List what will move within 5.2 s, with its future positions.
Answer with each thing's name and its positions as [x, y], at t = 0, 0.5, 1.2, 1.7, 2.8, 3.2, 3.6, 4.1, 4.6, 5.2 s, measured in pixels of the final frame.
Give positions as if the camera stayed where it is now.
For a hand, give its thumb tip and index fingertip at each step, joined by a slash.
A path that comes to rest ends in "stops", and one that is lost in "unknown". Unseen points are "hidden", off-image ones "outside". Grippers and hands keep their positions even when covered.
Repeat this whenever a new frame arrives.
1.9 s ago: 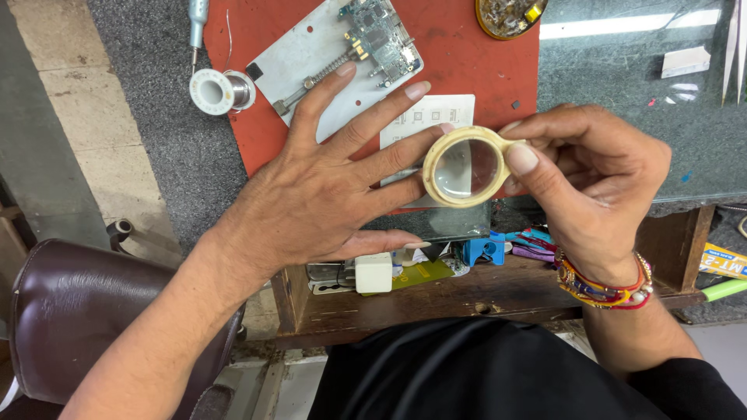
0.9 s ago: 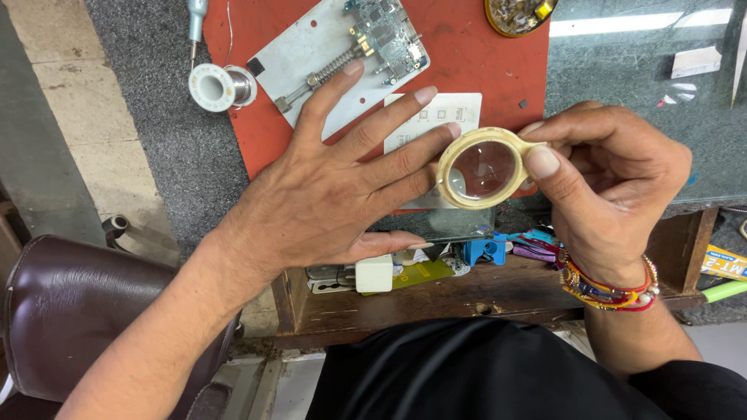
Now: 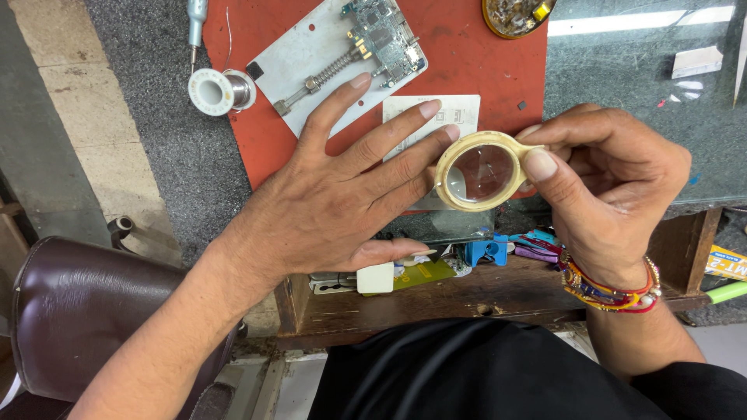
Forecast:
left hand: [421, 264]/[451, 162] [424, 263]/[446, 162] [422, 252]/[448, 159] [423, 248]/[445, 162] [428, 218]/[419, 164] [424, 225]/[425, 160] [432, 225]/[416, 165] [429, 232]/[428, 165] [435, 235]/[426, 135] [445, 231]/[441, 102]

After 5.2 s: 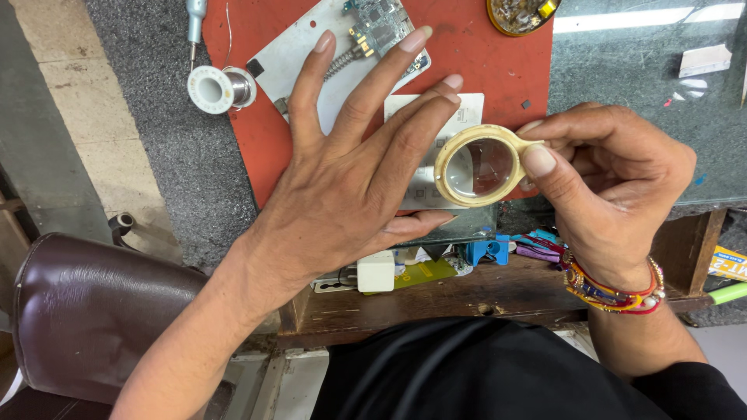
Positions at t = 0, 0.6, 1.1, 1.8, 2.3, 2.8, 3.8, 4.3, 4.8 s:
left hand: [445, 230]/[442, 99] [444, 229]/[442, 96] [451, 231]/[443, 97] [450, 231]/[447, 93] [450, 231]/[448, 93] [445, 239]/[466, 90] [415, 259]/[436, 174] [418, 271]/[447, 173] [413, 267]/[438, 178]

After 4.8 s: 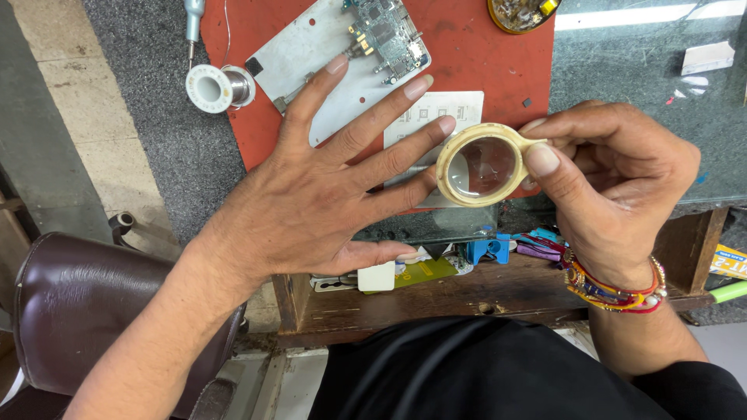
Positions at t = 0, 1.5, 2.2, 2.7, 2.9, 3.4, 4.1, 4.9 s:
left hand: [414, 267]/[441, 178] [419, 268]/[455, 174] [426, 267]/[449, 176] [423, 268]/[453, 175] [422, 267]/[451, 175] [424, 267]/[451, 175] [428, 267]/[449, 175] [422, 266]/[445, 177]

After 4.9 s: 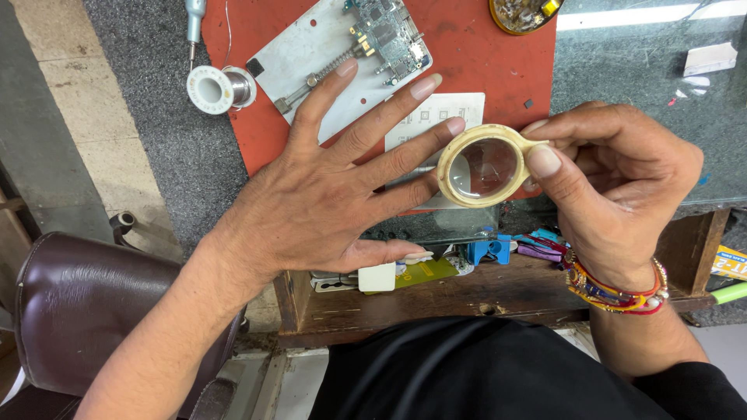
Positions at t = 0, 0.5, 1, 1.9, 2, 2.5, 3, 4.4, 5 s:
left hand: [424, 266]/[446, 177] [421, 267]/[446, 179] [422, 266]/[447, 179] [422, 267]/[449, 178] [422, 266]/[448, 179] [419, 264]/[445, 182] [422, 266]/[449, 181] [414, 257]/[454, 170] [411, 252]/[450, 168]

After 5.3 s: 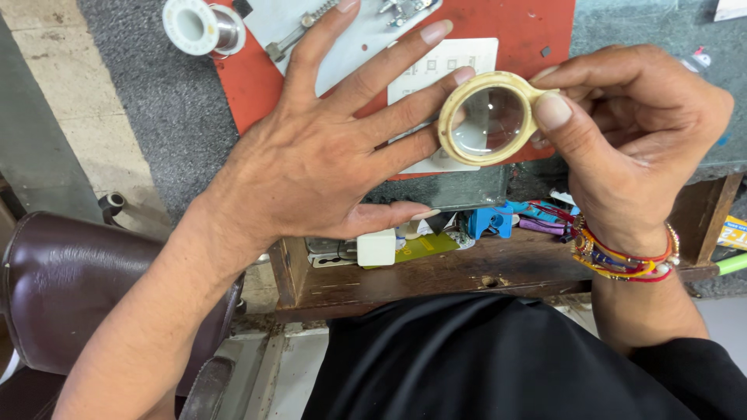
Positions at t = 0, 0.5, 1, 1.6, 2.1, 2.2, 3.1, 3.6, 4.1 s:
left hand: [410, 217]/[450, 126] [414, 215]/[452, 130] [410, 217]/[453, 132] [405, 217]/[445, 127] [404, 217]/[443, 125] [405, 214]/[445, 124] [408, 178]/[433, 123] [408, 179]/[436, 119] [413, 189]/[440, 113]

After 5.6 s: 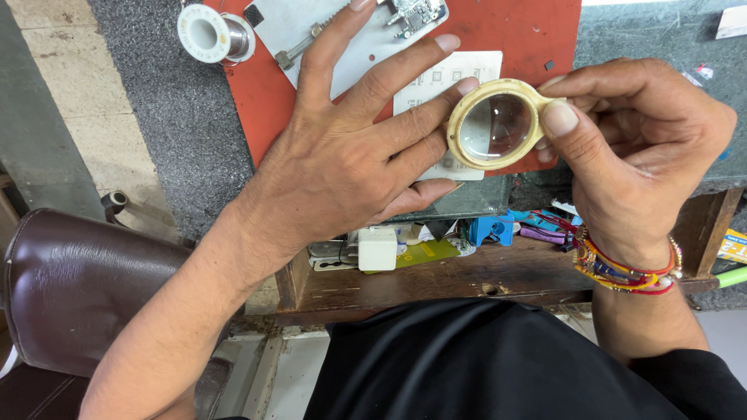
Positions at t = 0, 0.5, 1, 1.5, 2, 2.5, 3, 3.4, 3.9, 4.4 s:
left hand: [418, 193]/[443, 118] [420, 191]/[443, 120] [417, 193]/[444, 116] [417, 191]/[445, 113] [418, 187]/[448, 112] [418, 184]/[435, 136] [422, 184]/[435, 134] [422, 186]/[435, 135] [422, 185]/[433, 138] [422, 191]/[442, 134]

